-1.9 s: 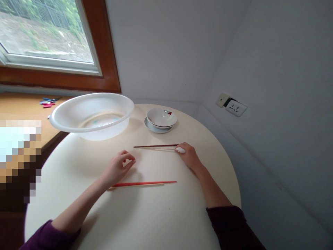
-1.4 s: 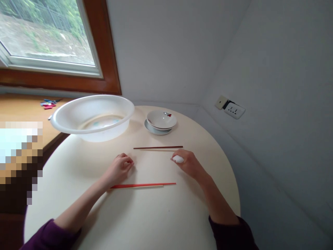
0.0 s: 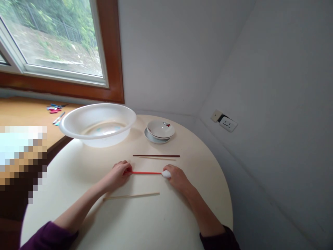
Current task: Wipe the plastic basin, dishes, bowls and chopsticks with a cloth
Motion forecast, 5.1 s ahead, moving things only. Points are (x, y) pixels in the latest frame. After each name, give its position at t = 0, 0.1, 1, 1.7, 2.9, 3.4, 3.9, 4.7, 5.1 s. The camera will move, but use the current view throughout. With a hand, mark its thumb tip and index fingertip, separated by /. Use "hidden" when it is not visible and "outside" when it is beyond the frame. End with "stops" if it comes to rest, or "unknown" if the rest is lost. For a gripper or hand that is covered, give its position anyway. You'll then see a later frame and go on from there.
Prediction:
red chopstick: (146, 173) (146, 173) (144, 151) (148, 150) (165, 167) (156, 167) (137, 160) (120, 155) (112, 134)
white cloth: (166, 174) (167, 174) (168, 166) (164, 165) (153, 172) (171, 163) (175, 161) (155, 175) (157, 171)
left hand: (129, 172)/(131, 174) (130, 171)/(131, 173) (139, 166)/(137, 172) (139, 166)/(143, 169) (147, 179)/(144, 188) (139, 169)/(134, 178) (126, 155)/(119, 161) (134, 162)/(136, 163) (116, 156)/(117, 157)
right hand: (170, 175)/(163, 174) (168, 174)/(164, 173) (166, 166)/(165, 159) (166, 162)/(166, 160) (148, 179)/(149, 179) (164, 164)/(164, 164) (166, 165)/(167, 171) (151, 181)/(151, 183) (150, 175)/(153, 183)

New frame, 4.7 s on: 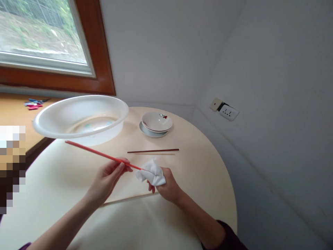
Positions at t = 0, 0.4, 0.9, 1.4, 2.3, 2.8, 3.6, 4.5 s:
red chopstick: (107, 156) (92, 132) (155, 177) (148, 167) (140, 162) (155, 159) (152, 157) (152, 157)
pale wooden chopstick: (129, 199) (129, 199) (129, 199) (129, 199) (129, 199) (129, 199) (129, 199) (170, 165)
white cloth: (152, 174) (155, 170) (149, 178) (170, 159) (183, 150) (197, 146) (189, 150) (160, 168)
left hand: (126, 163)/(129, 163) (102, 158)/(104, 158) (134, 180)/(140, 187) (128, 174)/(131, 179) (124, 166)/(125, 170) (143, 158)/(145, 161) (119, 199)/(117, 201) (151, 179)/(154, 181)
right hand: (148, 181)/(148, 183) (146, 175)/(150, 184) (135, 186)/(140, 188) (162, 162)/(162, 169) (179, 150)/(179, 155) (192, 144)/(191, 149) (181, 150)/(184, 155) (151, 173)/(154, 177)

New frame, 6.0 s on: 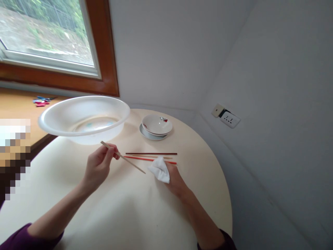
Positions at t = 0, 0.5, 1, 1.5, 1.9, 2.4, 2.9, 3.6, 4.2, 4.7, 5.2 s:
pale wooden chopstick: (124, 158) (119, 163) (155, 164) (148, 167) (147, 165) (147, 165) (148, 165) hidden hidden (144, 162) (146, 160)
white cloth: (160, 169) (159, 170) (157, 169) (175, 158) (172, 161) (185, 157) (180, 156) (159, 167) (130, 167) (130, 171) (134, 175)
left hand: (115, 147)/(117, 151) (119, 152)/(119, 155) (144, 174)/(146, 181) (137, 172)/(137, 179) (136, 169)/(134, 177) (136, 164)/(138, 166) (138, 161)/(139, 164) (146, 168)/(149, 158) (128, 173)/(131, 177) (126, 176)/(133, 178) (126, 186)/(137, 183)
right hand: (154, 171)/(155, 170) (153, 172)/(154, 171) (146, 175)/(145, 171) (167, 156)/(169, 158) (169, 160)/(167, 165) (182, 154)/(180, 160) (174, 156)/(175, 151) (155, 167)/(155, 159) (151, 169)/(145, 163) (152, 161)/(150, 151) (153, 160)/(150, 153)

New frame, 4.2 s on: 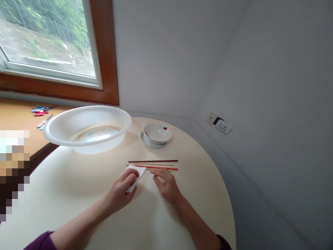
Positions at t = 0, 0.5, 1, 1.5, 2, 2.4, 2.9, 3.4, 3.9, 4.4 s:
red chopstick: (152, 167) (152, 167) (151, 166) (152, 166) (152, 165) (153, 165) (166, 172) (193, 168) (193, 168) (195, 172)
pale wooden chopstick: hidden (147, 170) (148, 168) (149, 167) (150, 166) (151, 166) (164, 173) (193, 169) (193, 169) (195, 176)
dark brown chopstick: (153, 161) (153, 161) (153, 162) (154, 162) (155, 163) (156, 163) (169, 170) (196, 169) (196, 169) (198, 174)
pale wooden chopstick: (153, 165) (153, 165) (151, 165) (152, 164) (152, 164) (154, 164) (166, 171) hidden hidden hidden
white cloth: (135, 175) (135, 179) (138, 184) (137, 184) (136, 184) (136, 184) (136, 183) stops
left hand: (134, 182)/(137, 185) (131, 185)/(138, 186) (131, 195)/(141, 192) (136, 197)/(146, 182) (138, 197)/(145, 180) (137, 196)/(145, 180) (136, 195)/(145, 179) (135, 194)/(145, 180) (135, 194)/(145, 179) (138, 188)/(140, 166)
right hand: (155, 176)/(149, 171) (154, 169)/(152, 159) (155, 167)/(152, 161) (156, 167)/(152, 161) (156, 166)/(153, 163) (156, 167)/(154, 165) (169, 173)/(166, 172) (193, 168)/(192, 167) (192, 168)/(193, 165) (170, 169)/(166, 162)

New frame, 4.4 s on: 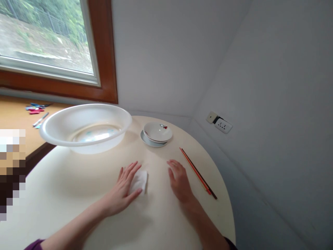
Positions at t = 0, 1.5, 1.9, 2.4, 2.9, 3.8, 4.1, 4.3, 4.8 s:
white cloth: (138, 181) (174, 169) (173, 168) (177, 165) (178, 170) stops
left hand: (139, 188)/(140, 166) (126, 175)/(130, 178) (126, 175)/(129, 177) (126, 175)/(128, 178) (120, 186)/(123, 176) (118, 199)/(122, 177) unknown
right hand: (170, 169)/(166, 162) (175, 167)/(172, 168) (175, 167)/(172, 167) (172, 169)/(167, 172) (155, 180)/(152, 183) unknown

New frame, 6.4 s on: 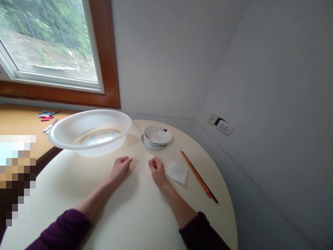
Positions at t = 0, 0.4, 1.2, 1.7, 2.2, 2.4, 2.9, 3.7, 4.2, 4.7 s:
left hand: (134, 159)/(125, 166) (133, 159)/(125, 166) (133, 159)/(125, 166) (134, 160)/(125, 166) (133, 160)/(124, 166) (133, 160)/(125, 166) (133, 160)/(125, 166) (133, 160)/(125, 166) (133, 160)/(124, 166) (128, 155)/(118, 165)
right hand: (149, 160)/(152, 166) (146, 162)/(152, 167) (142, 165)/(153, 170) (149, 159)/(156, 169) (151, 159)/(152, 162) (152, 159)/(153, 163) (152, 158)/(155, 167) (149, 163)/(157, 168) (149, 163)/(157, 168) (154, 163)/(161, 168)

